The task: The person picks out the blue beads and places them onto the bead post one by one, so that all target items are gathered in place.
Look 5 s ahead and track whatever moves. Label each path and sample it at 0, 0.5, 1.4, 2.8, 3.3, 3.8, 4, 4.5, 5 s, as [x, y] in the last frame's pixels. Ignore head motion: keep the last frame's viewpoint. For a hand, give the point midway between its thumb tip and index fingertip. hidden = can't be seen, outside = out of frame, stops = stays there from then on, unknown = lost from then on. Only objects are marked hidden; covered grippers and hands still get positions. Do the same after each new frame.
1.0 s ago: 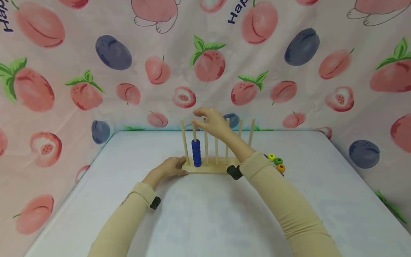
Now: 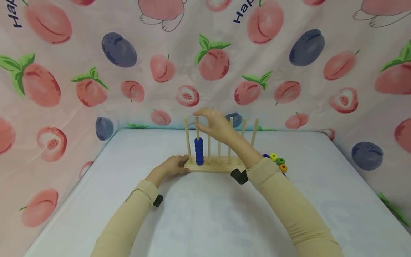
right hand: [196, 120] [206, 122] [227, 137] [261, 158] [269, 159] [268, 161] [268, 162] [266, 163] [265, 164]

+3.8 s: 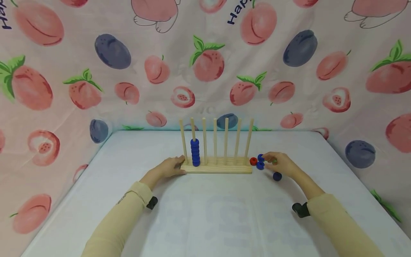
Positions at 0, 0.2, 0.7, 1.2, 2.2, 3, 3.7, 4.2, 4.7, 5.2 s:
blue bead: [260, 166] [260, 166] [260, 166] [260, 165] [263, 161] [260, 163] [251, 164] [243, 165] [236, 161] [225, 160]
right hand: [264, 161] [264, 162] [262, 163] [261, 164] [263, 161] [260, 162] [252, 164] [244, 165] [236, 161] [226, 161]

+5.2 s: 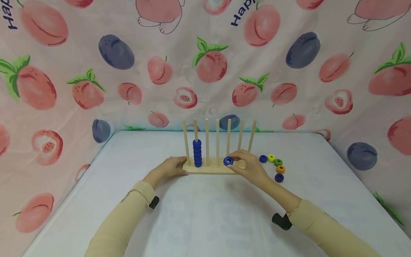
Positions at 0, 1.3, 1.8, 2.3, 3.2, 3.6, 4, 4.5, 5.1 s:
blue bead: [228, 161] [203, 147] [199, 140] [195, 131] [195, 119] [195, 116] [194, 117] [197, 138] [197, 138]
right hand: [228, 162] [204, 147] [199, 139] [196, 131] [195, 119] stops

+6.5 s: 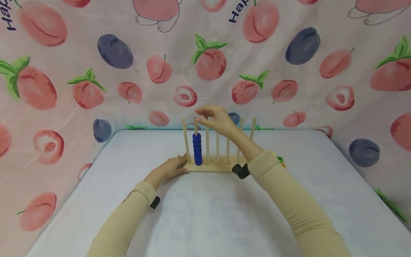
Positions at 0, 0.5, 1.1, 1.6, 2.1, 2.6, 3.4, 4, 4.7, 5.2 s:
right hand: [197, 116] [201, 118] [212, 128] [229, 132] [245, 132] [256, 136] [263, 138] [264, 145] [264, 152] [263, 153]

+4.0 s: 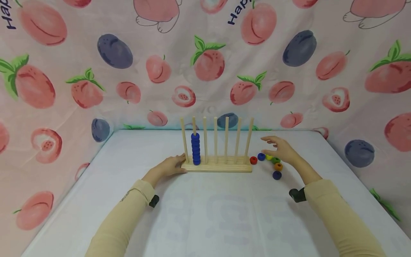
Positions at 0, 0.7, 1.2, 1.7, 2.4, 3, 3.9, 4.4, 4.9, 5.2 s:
blue bead: [261, 156] [261, 156] [261, 156] [261, 156] [261, 156] [261, 154] [262, 149] [259, 147] [254, 152] [251, 156]
right hand: [262, 145] [261, 153] [261, 154] [262, 155] [261, 157] [261, 155] [262, 150] [259, 148] [255, 154] [251, 158]

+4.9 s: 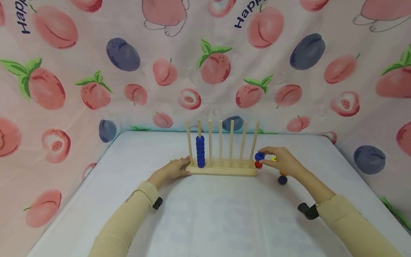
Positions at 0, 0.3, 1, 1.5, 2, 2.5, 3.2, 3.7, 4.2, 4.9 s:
blue bead: [259, 156] [256, 160] [243, 164] [242, 163] [237, 162] [232, 160] [222, 153] [214, 153] [207, 151] [200, 141]
right hand: [260, 158] [256, 162] [244, 165] [243, 163] [237, 163] [233, 160] [223, 154] [214, 154] [207, 151] [200, 141]

